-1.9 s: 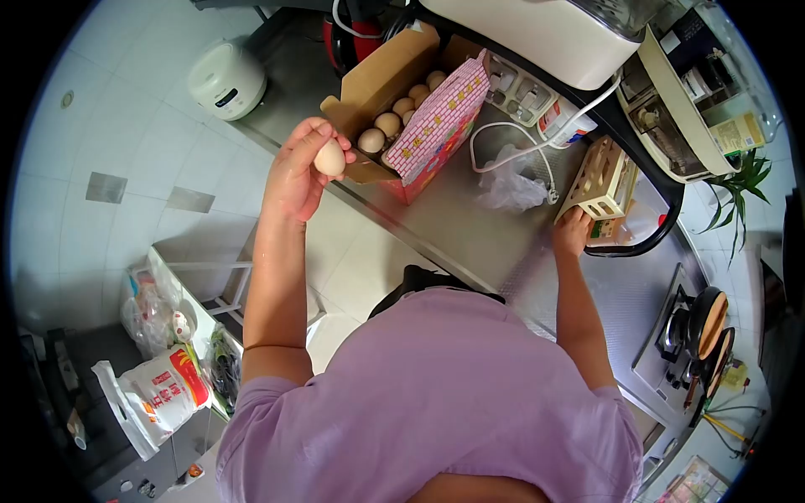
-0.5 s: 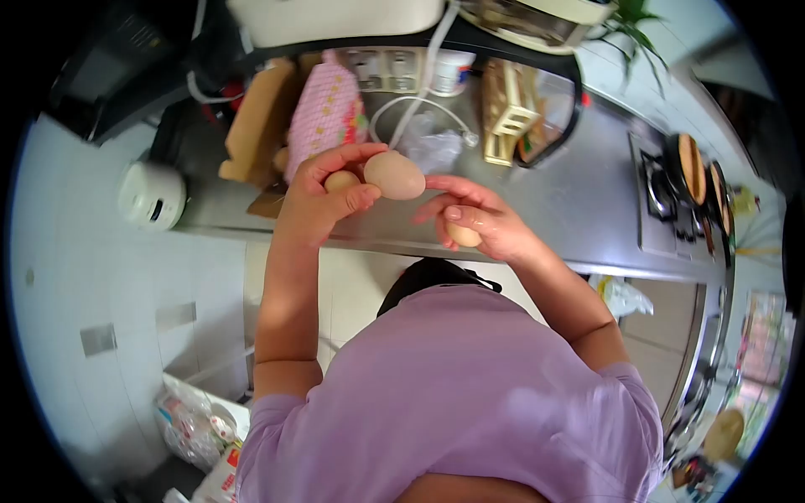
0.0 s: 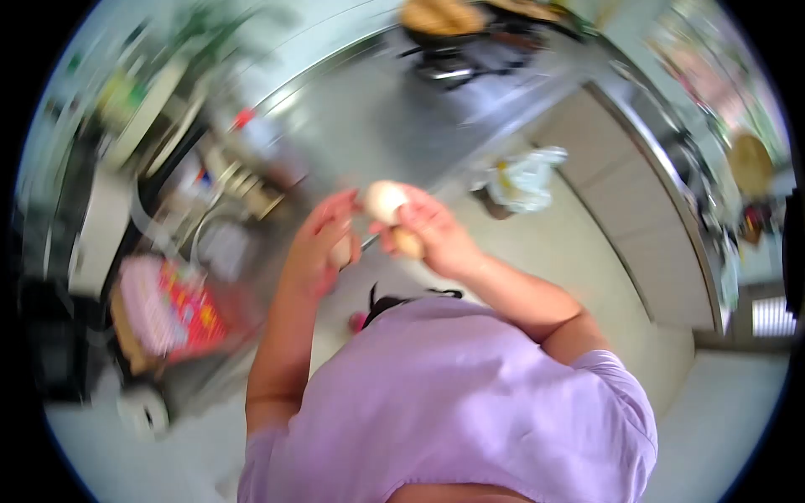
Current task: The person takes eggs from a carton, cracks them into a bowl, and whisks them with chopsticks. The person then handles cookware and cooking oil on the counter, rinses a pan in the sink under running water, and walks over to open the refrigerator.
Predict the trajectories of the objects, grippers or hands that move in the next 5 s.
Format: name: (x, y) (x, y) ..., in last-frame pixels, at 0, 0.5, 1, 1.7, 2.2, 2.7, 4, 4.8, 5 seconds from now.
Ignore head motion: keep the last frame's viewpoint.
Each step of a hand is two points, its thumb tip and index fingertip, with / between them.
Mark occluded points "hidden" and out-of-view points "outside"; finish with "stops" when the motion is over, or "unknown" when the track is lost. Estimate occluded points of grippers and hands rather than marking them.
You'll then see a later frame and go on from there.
large pale egg: (385, 201) (641, 183) (696, 166) (708, 145) (713, 135) (718, 141) (709, 138) (709, 154) (710, 155)
brown egg: (407, 243) (642, 201) (690, 161) hidden hidden hidden hidden hidden hidden
small pale egg: (341, 251) (618, 218) (673, 167) (702, 147) (709, 132) (714, 137) (708, 138) (706, 152) (707, 153)
left hand: (347, 222)/(353, 192) (630, 207)/(629, 205) (679, 168)/(680, 169) (706, 142)/(704, 147) (714, 129)/(713, 143) (718, 138)/(718, 145) (712, 136)/(707, 141) (711, 152)/(707, 157) (712, 153)/(708, 158)
right hand: (402, 202)/(377, 192) (642, 191)/(641, 175) (695, 168)/(696, 164) (706, 148)/(709, 143) (723, 171)/(727, 170) (724, 205)/(729, 202) (720, 214)/(724, 209) (723, 218)/(731, 209) (725, 218)/(734, 215)

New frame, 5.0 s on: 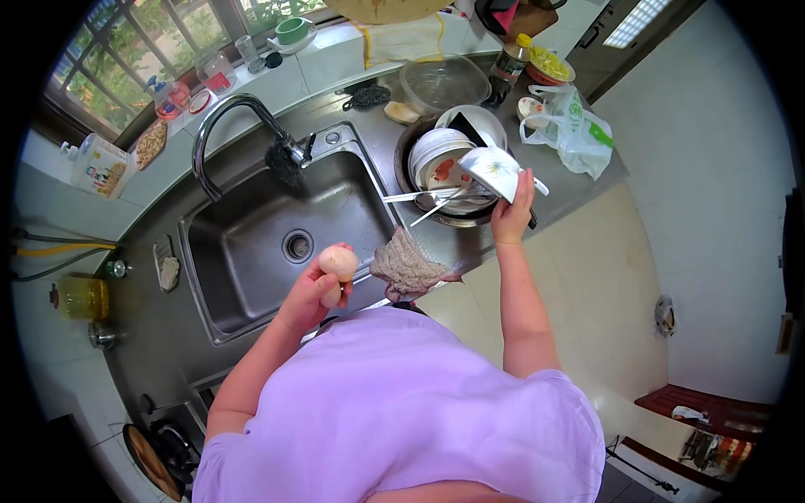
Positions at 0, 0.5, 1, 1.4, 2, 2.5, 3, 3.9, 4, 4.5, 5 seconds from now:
large pale egg: (337, 262) (268, 306) (217, 402) (205, 413) (202, 366) (264, 303) (257, 309) (207, 331) (187, 348) (178, 384) (178, 383)
brown egg: hidden hidden hidden hidden (221, 371) (239, 360) (231, 359) (195, 378) (187, 376) hidden hidden
small pale egg: (331, 294) (286, 335) (244, 415) (229, 423) (225, 386) (239, 376) (234, 376) hidden hidden hidden hidden
white bowl with dark rim: (492, 172) (353, 217) (224, 353) (200, 365) stops
left hand: (333, 275)/(344, 248) (272, 316)/(280, 285) (222, 406)/(226, 387) (210, 415)/(211, 398) (207, 367)/(219, 359) (229, 357)/(235, 353) (224, 358)/(230, 351) (198, 374)/(196, 366) (191, 372)/(187, 364) (189, 384)/(188, 380) (191, 381)/(186, 374)
right hand: (507, 197)/(522, 171) (377, 228)/(377, 199) (233, 348)/(229, 338) (207, 360)/(206, 352) (211, 368)/(201, 354) (268, 304)/(266, 293) (264, 310)/(258, 296) (213, 328)/(210, 318) (193, 343)/(192, 336) (188, 381)/(180, 372) (188, 379)/(176, 371)

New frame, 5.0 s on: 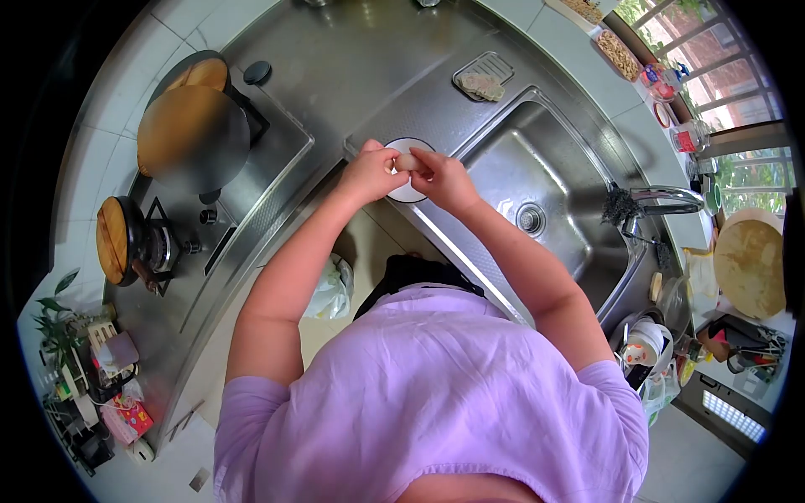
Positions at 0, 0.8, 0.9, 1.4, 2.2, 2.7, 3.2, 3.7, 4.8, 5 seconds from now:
large pale egg: (405, 162) (406, 157) (405, 159) (414, 137) (511, 205) (544, 233) stops
brown egg: hidden hidden hidden hidden (490, 235) (505, 225) (508, 233) (449, 174) (408, 156) (407, 149)
small pale egg: hidden hidden hidden hidden (473, 246) (475, 245) (461, 248) (425, 181) (389, 160) (384, 156)
left hand: (405, 176)/(399, 159) (398, 169)/(399, 149) (394, 170)/(395, 152) (413, 149)/(413, 131) (492, 232)/(494, 226) (492, 225)/(492, 221) (479, 232)/(482, 233) (446, 186)/(446, 164) (402, 165)/(404, 144) (393, 159)/(403, 135)
right hand: (415, 176)/(413, 150) (419, 170)/(411, 145) (422, 170)/(411, 145) (434, 157)/(420, 125) (550, 233)/(566, 220) (505, 234)/(509, 214) (506, 240)/(511, 224) (462, 171)/(450, 166) (423, 167)/(418, 146) (427, 161)/(415, 137)

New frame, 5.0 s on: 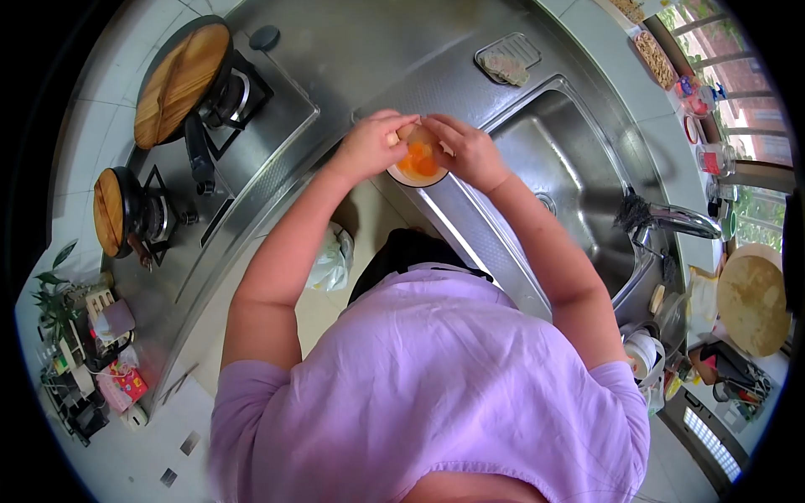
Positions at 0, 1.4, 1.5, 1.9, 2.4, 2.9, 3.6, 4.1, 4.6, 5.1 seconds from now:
brown egg: (419, 133) (548, 227) (543, 227) (527, 223) hidden hidden hidden hidden hidden hidden
small pale egg: (392, 138) (470, 222) (471, 224) (476, 235) (474, 237) (494, 237) (523, 221) (441, 163) (420, 149) (421, 144)
left hand: (402, 143)/(415, 117) (475, 234)/(484, 219) (477, 237)/(484, 221) (481, 240)/(487, 227) (479, 243)/(483, 230) (498, 232)/(501, 227) (476, 237)/(479, 228) (438, 170)/(443, 148) (418, 159)/(420, 136) (423, 151)/(425, 128)
right hand: (440, 148)/(428, 121) (534, 244)/(536, 234) (535, 235)/(537, 225) (521, 224)/(520, 213) (535, 259)/(543, 252) (495, 242)/(491, 223) (526, 220)/(528, 207) (451, 170)/(447, 154) (425, 163)/(426, 137) (430, 155)/(430, 127)

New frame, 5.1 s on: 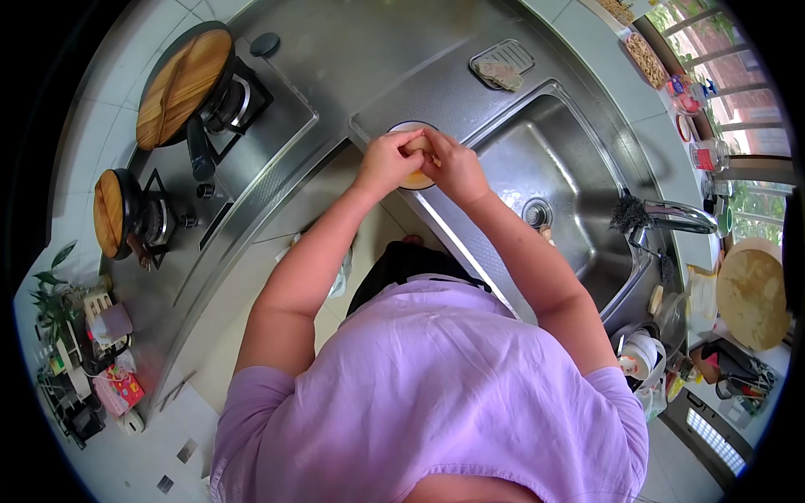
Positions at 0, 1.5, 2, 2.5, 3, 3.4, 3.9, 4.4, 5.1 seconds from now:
small pale egg: (418, 146) (421, 115) (497, 146) (537, 215) (532, 213) (519, 219) (529, 244) (534, 265) hidden
left hand: (419, 153)/(421, 131) (408, 124)/(422, 101) (420, 132)/(420, 127) (423, 161)/(425, 157) (433, 165)/(435, 163) (479, 161)/(479, 154) (538, 243)/(548, 236) (503, 237)/(515, 216) (537, 236)/(561, 217)
right hand: (426, 156)/(426, 129) (452, 137)/(439, 112) (491, 158)/(495, 129) (535, 218)/(537, 206) (531, 217)/(534, 203) (526, 224)/(521, 208) (546, 232)/(533, 229) (547, 252)/(547, 251) (595, 267)/(604, 257)

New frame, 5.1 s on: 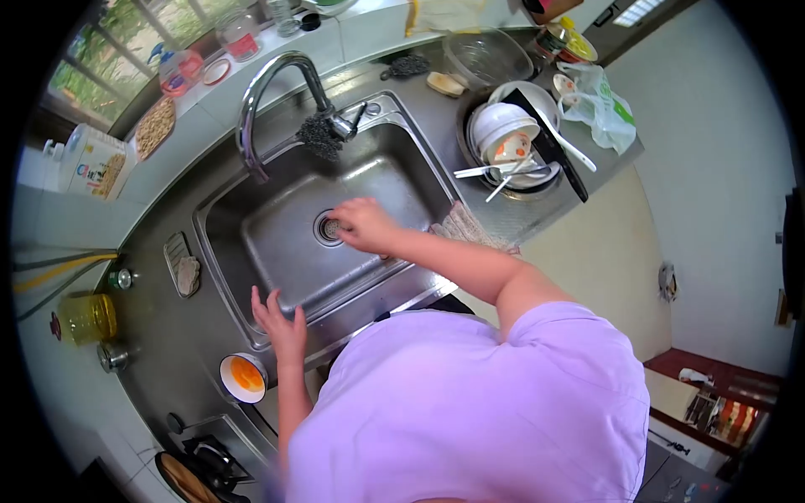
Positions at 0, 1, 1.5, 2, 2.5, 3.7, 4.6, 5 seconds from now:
white bowl with dark rim: (244, 377) (244, 377) (244, 377) (244, 377) (244, 377) (244, 377) (246, 365) (267, 340)
pair of white chopsticks: (488, 169) (480, 161) (476, 157) (497, 140) hidden (257, 331) (262, 312) (280, 302)
left hand: (295, 310)/(275, 288) (306, 310)/(295, 290) (307, 313)/(294, 293) (309, 315)/(298, 292) (308, 318)/(293, 296) (234, 345)/(250, 334) (259, 381)/(245, 378) (273, 362)/(255, 349)
right hand: (341, 232)/(332, 217) (464, 172)/(462, 170) (463, 163)/(457, 157) (497, 125)/(495, 118) (519, 80)/(512, 62) (261, 322)/(258, 327) (258, 305)/(258, 307) (269, 301)/(275, 307)

